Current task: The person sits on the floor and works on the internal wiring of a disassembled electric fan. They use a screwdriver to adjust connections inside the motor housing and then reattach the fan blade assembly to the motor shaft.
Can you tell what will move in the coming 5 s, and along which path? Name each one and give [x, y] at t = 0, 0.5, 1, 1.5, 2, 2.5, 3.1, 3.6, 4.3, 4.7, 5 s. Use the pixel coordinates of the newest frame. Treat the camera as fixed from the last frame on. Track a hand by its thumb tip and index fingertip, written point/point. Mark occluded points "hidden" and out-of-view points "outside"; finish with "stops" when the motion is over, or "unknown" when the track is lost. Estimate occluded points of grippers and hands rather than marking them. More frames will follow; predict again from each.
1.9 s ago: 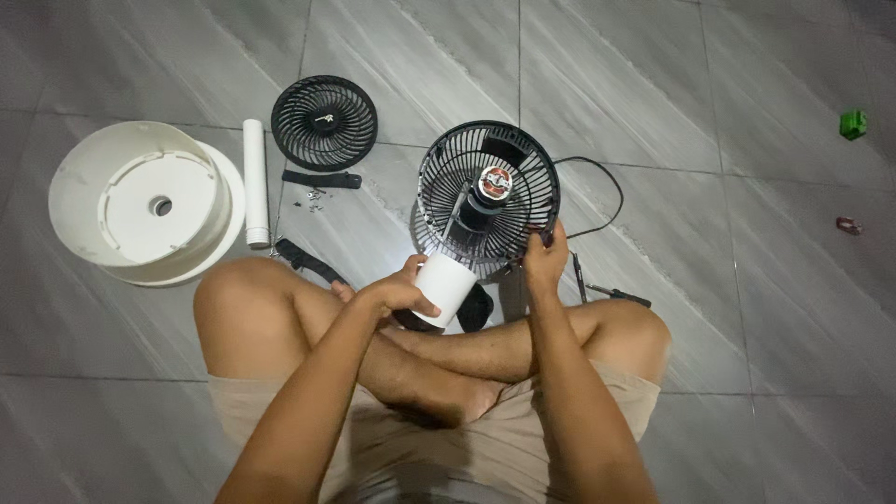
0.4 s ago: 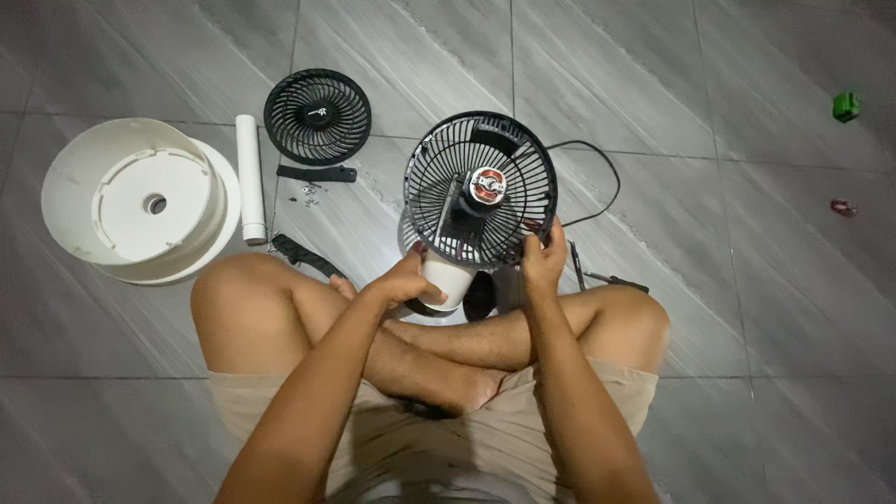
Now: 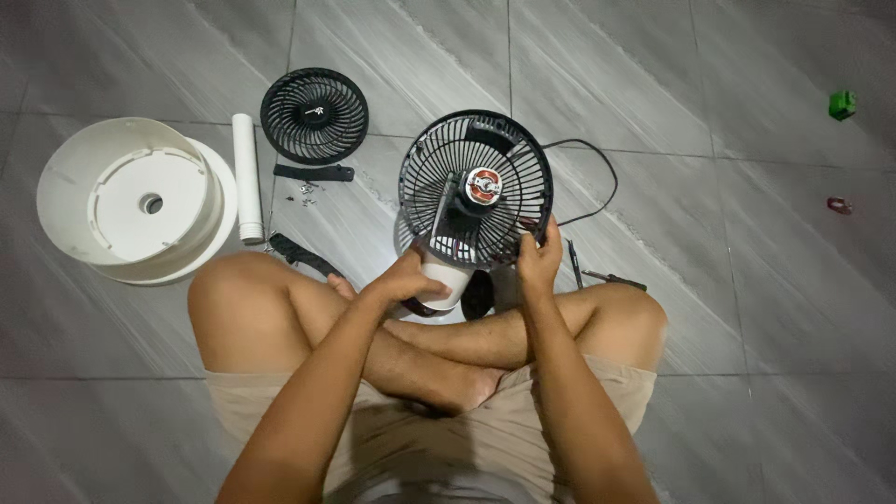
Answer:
black fan motor with copper coils: [480, 190] [492, 182] [486, 186] [478, 188] [461, 205] [438, 205] [440, 201] [448, 204] stops
straight black plastic bracket: [314, 172] [314, 172] [314, 172] [314, 172] [314, 172] [314, 172] [314, 172] [314, 172] [303, 172] [486, 196] [541, 227]
left hand: [447, 291]/[431, 243] [452, 285]/[421, 244] [425, 235]/[396, 225] [466, 225]/[483, 159] [460, 233]/[462, 170] [448, 233]/[436, 167] [445, 226]/[432, 165] [447, 228]/[430, 171] [463, 225]/[450, 177] [461, 236]/[448, 174] [460, 241]/[451, 179]
right hand: [528, 234]/[539, 206] [533, 230]/[543, 206] [531, 235]/[543, 211] [525, 232]/[540, 209] [523, 236]/[532, 211] [516, 229]/[519, 209] [538, 195]/[555, 181] [350, 162]/[345, 153] [327, 171]/[326, 166] [450, 209]/[454, 180] [508, 227]/[519, 205]

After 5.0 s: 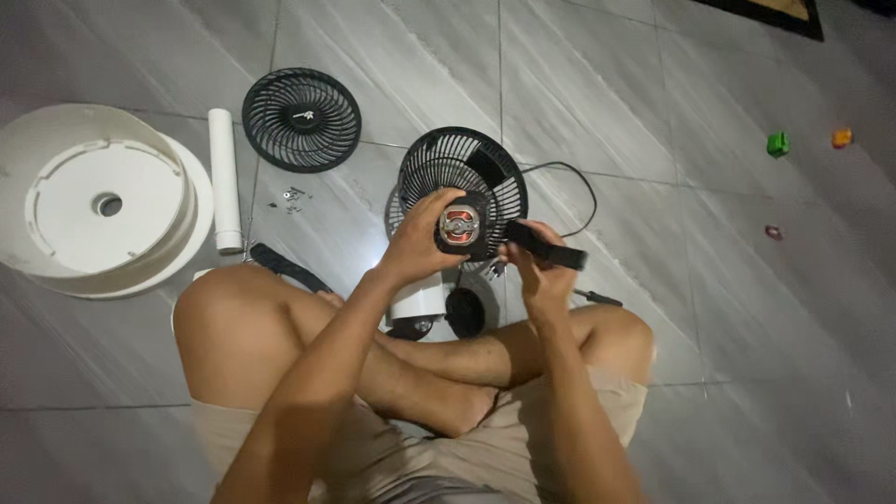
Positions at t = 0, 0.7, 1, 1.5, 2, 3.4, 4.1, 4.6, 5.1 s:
straight black plastic bracket: [545, 246] [514, 270] [508, 271] [501, 272] [500, 269] [478, 267] [481, 262] [471, 259] [473, 260]
left hand: [464, 256]/[460, 195] [467, 261]/[466, 199] [467, 257]/[465, 198] [466, 261]/[463, 199] [466, 258]/[461, 195] [468, 253]/[454, 189] [464, 253]/[451, 189] [458, 243]/[447, 176] [459, 243]/[449, 177]
right hand: [514, 245]/[523, 223] [517, 244]/[513, 229] [512, 246]/[509, 228] [503, 248]/[508, 227] [495, 251]/[510, 226] [475, 253]/[486, 235] [501, 262]/[487, 221] [484, 260]/[482, 228] [476, 266]/[487, 228]

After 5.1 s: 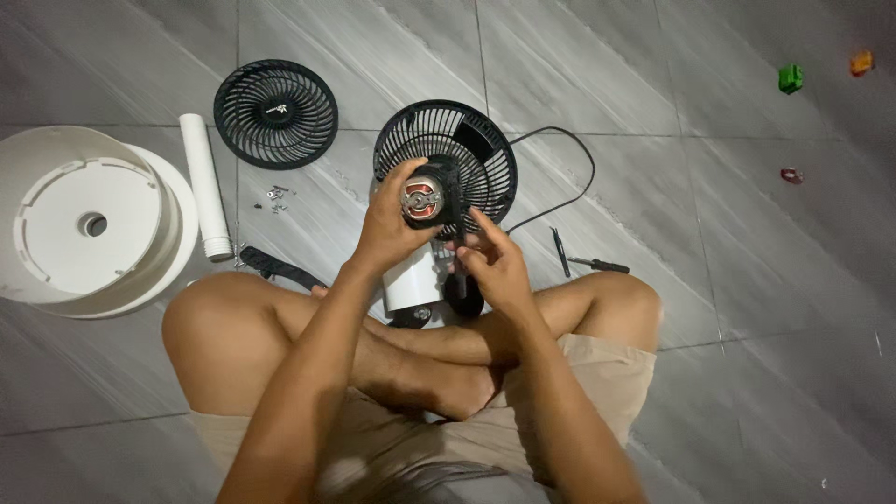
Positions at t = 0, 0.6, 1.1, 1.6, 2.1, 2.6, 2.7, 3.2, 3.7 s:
black fan motor with copper coils: [427, 196] [431, 199] [441, 206] [440, 206] [443, 208] [450, 221] [449, 222] [464, 219] [465, 201]
straight black plastic bracket: [459, 245] [491, 215] [476, 210] [488, 209] [507, 208] [478, 187] [472, 188] [497, 189] [437, 252]
left hand: [442, 229]/[422, 162] [445, 232]/[428, 166] [449, 237]/[437, 175] [448, 238]/[433, 175] [452, 238]/[438, 175] [450, 248]/[444, 185] [453, 244]/[448, 185] [454, 245]/[445, 183] [453, 231]/[430, 173]
right hand: [464, 251]/[472, 211] [483, 237]/[495, 226] [460, 242]/[475, 204] [476, 233]/[471, 198] [479, 244]/[497, 191] [444, 254]/[452, 194] [443, 249]/[450, 194] [462, 250]/[477, 184] [433, 270]/[437, 241]

